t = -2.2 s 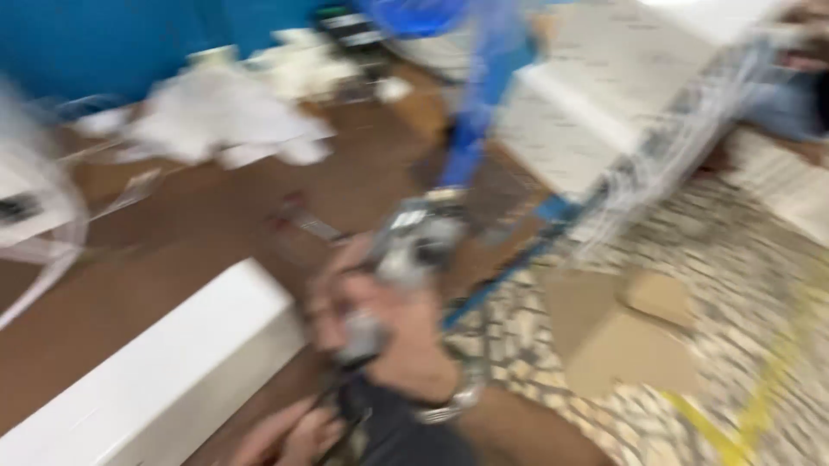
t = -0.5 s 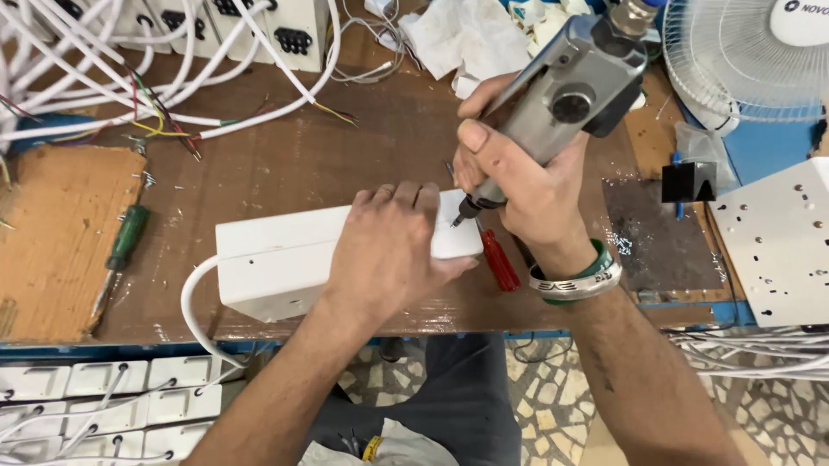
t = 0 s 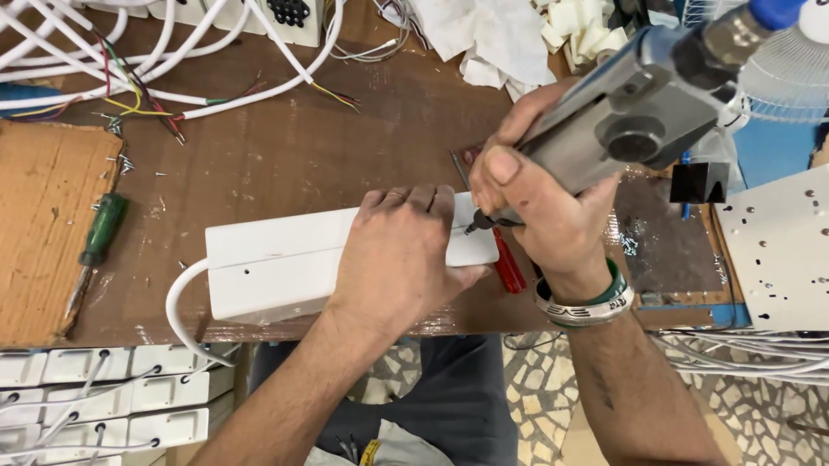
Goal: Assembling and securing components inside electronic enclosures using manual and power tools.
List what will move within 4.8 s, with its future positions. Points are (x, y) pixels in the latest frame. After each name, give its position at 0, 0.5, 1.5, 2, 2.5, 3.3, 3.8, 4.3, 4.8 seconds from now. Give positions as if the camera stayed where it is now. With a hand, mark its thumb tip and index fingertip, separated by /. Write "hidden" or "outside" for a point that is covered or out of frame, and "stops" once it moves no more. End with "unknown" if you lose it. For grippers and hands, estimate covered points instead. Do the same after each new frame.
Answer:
silver pneumatic screwdriver: (598, 129) (570, 108) (570, 102) (568, 106) (575, 109) (563, 95) (441, 182) (496, 165) (494, 201)
white metal enclosure with cable: (347, 259) (349, 258) (349, 258) (346, 259) (343, 259) (359, 236) (376, 227) stops
left hand: (476, 262)/(438, 212) (476, 266)/(435, 210) (476, 267)/(436, 210) (472, 265)/(435, 212) (476, 264)/(434, 214) (483, 270)/(463, 199) (169, 281)/(166, 270) (135, 266)/(126, 272) (315, 385)/(319, 371)
right hand: (492, 159)/(512, 129) (474, 146)/(474, 104) (484, 142)/(488, 119) (475, 146)/(485, 123) (481, 149)/(493, 130) (492, 102)/(517, 80) (413, 161)/(411, 143) (472, 134)/(463, 152) (488, 210)/(487, 203)

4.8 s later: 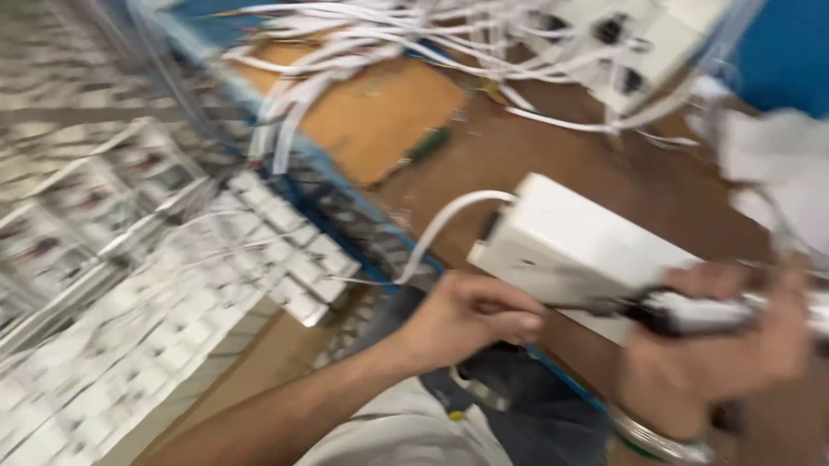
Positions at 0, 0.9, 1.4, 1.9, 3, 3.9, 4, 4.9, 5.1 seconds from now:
silver pneumatic screwdriver: (732, 313) outside (746, 76) (720, 76) (726, 90) (717, 92) (712, 91) outside (810, 378)
white metal enclosure with cable: (589, 256) (589, 256) (589, 256) (589, 256) (607, 270) (606, 268) (608, 268) (592, 264) (592, 266)
left hand: (530, 324)/(537, 318) (556, 293)/(570, 257) (554, 200)/(570, 138) (559, 217)/(571, 140) (591, 225)/(582, 175) (591, 222)/(583, 176) (591, 222)/(579, 180) (578, 226)/(588, 187) (566, 234)/(563, 152)
right hand: (718, 318)/(722, 311) outside (685, 64)/(711, 24) (642, 78)/(663, 39) (632, 103)/(643, 79) (631, 105)/(653, 68) (628, 105)/(645, 88) outside (773, 377)/(817, 393)

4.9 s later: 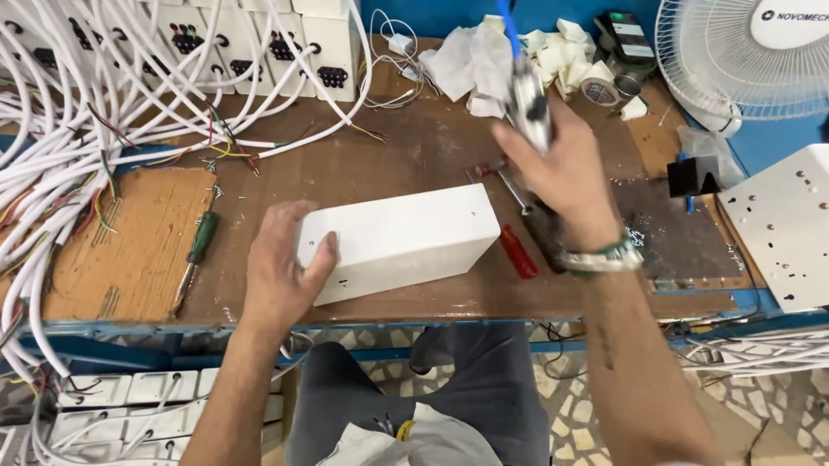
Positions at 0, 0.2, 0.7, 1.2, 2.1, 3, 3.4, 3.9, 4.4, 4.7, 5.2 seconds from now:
silver pneumatic screwdriver: (530, 110) (570, 207) (577, 234) stops
white metal enclosure with cable: (395, 241) (394, 242) (403, 253) (421, 329) (391, 212) (391, 220) (387, 218) (389, 218) (387, 220) (386, 221) (393, 223)
red-headed mallet: (521, 205) (521, 205) (521, 205) (521, 205) (521, 205) (521, 205) (521, 205) (512, 186) (524, 98) (532, 95) (519, 122)
left hand: (331, 241)/(313, 208) (326, 254)/(274, 195) (331, 318)/(298, 242) (342, 365)/(331, 352) (454, 227)/(398, 171) (474, 241)/(416, 182) (467, 222)/(408, 174) (463, 228)/(414, 171) (468, 224)/(407, 183) (469, 225)/(407, 186) (467, 232)/(411, 185)
right hand: (499, 133)/(518, 136) (554, 222)/(583, 211) (529, 203)/(505, 206) (470, 305)/(482, 287) (525, 168)/(466, 163) (526, 182)/(472, 177) (506, 234)/(518, 220) (529, 204)/(548, 192) (546, 134)/(555, 99) (562, 130)/(573, 106) (559, 153)/(572, 125)

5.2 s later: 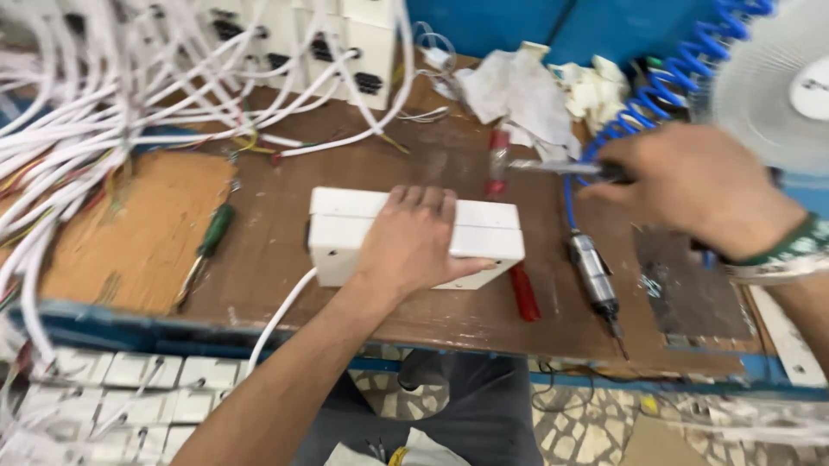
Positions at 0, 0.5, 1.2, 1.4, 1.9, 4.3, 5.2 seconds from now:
white metal enclosure with cable: (414, 239) (410, 235) (409, 228) (412, 227) (412, 230) (458, 263) (441, 240)
red-headed mallet: (593, 170) (341, 122) (179, 153) (162, 107) (134, 153) hidden (657, 139)
left hand: (491, 260)/(439, 204) (457, 252)/(392, 193) (463, 244)/(400, 196) (467, 243)/(403, 192) (467, 247)/(406, 195) (508, 275)/(494, 247) (497, 222)/(478, 222)
right hand: (598, 194)/(614, 168) (430, 137)/(411, 95) (358, 105)/(308, 104) (309, 78)/(269, 66) (332, 127)/(289, 105) unknown

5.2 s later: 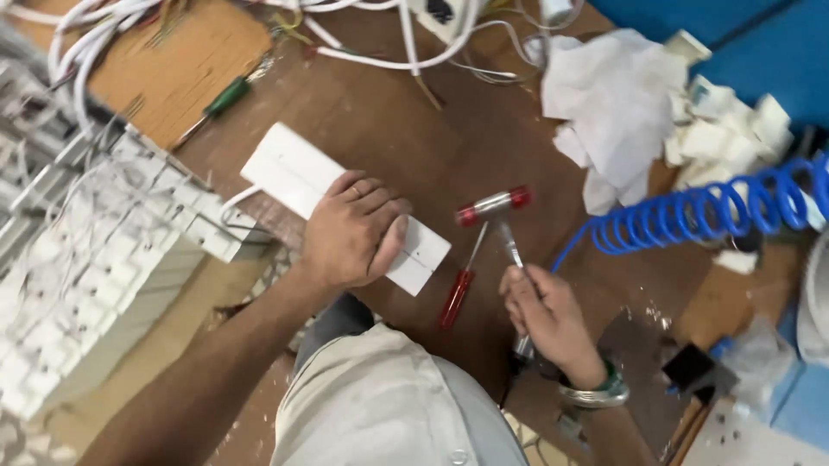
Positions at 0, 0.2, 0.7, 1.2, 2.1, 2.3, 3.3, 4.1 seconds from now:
white metal enclosure with cable: (345, 207) (347, 209) (333, 183) (306, 161) (335, 193) (337, 193) (345, 180) (343, 176)
red-headed mallet: (516, 261) (503, 259) (532, 229) (508, 249) (461, 250) (460, 252) (453, 246) (469, 238)
green-handled screwdriver: (216, 106) (216, 106) (216, 106) (216, 106) hidden hidden (435, 177) (447, 225)
left hand: (407, 222)/(405, 209) (404, 224)/(405, 214) (410, 208)/(405, 202) (374, 221)/(384, 201) (220, 32)/(230, 22) (216, 81)/(213, 77) (459, 178)/(430, 206) (473, 234)/(429, 245)
right hand: (517, 271)/(503, 293) (515, 262)/(511, 287) (521, 238)/(520, 271) (484, 250)/(498, 256) (394, 286)/(447, 242) (395, 287)/(446, 241) (383, 271)/(438, 234) (422, 278)/(456, 250)

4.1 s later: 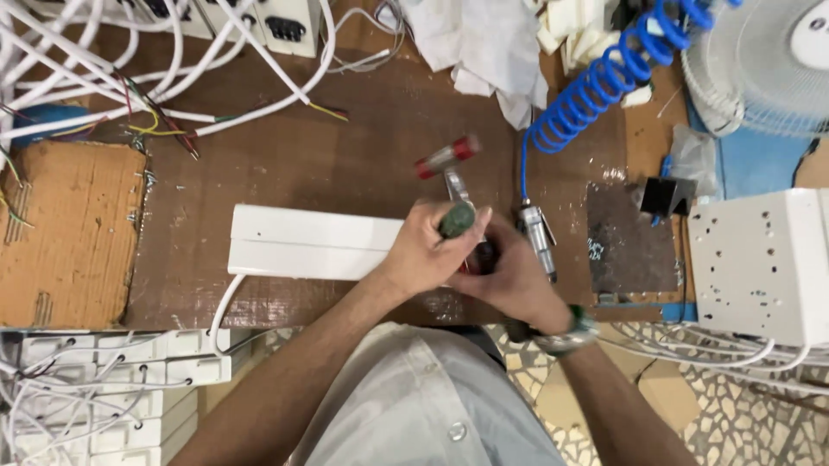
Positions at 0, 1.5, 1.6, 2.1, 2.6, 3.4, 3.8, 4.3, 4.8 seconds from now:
white metal enclosure with cable: (343, 243) (334, 260) (334, 260) (336, 272) (324, 258) (333, 248) (345, 248) stops
red-headed mallet: (469, 220) (560, 207) (538, 212) (411, 220) (294, 226) (288, 214) (289, 213) (345, 169) hidden
green-handled screwdriver: (456, 224) (463, 236) (462, 242) (195, 237) (211, 247) (120, 215) (154, 221) (225, 219) (240, 221)
left hand: (484, 218)/(455, 250) (487, 245)/(483, 249) (496, 239)/(477, 268) (219, 223)/(227, 209) (226, 227)/(248, 213) (136, 181)/(183, 213) (181, 174)/(208, 228) (245, 189)/(238, 231) (256, 214)/(243, 224)
right hand: (453, 277)/(465, 236) (539, 248)/(546, 245) (517, 250)/(527, 250) (394, 313)/(393, 238) (262, 288)/(284, 253) (253, 277)/(280, 247) (252, 275)/(280, 241) (298, 229)/(323, 211) (468, 237)/(445, 179)

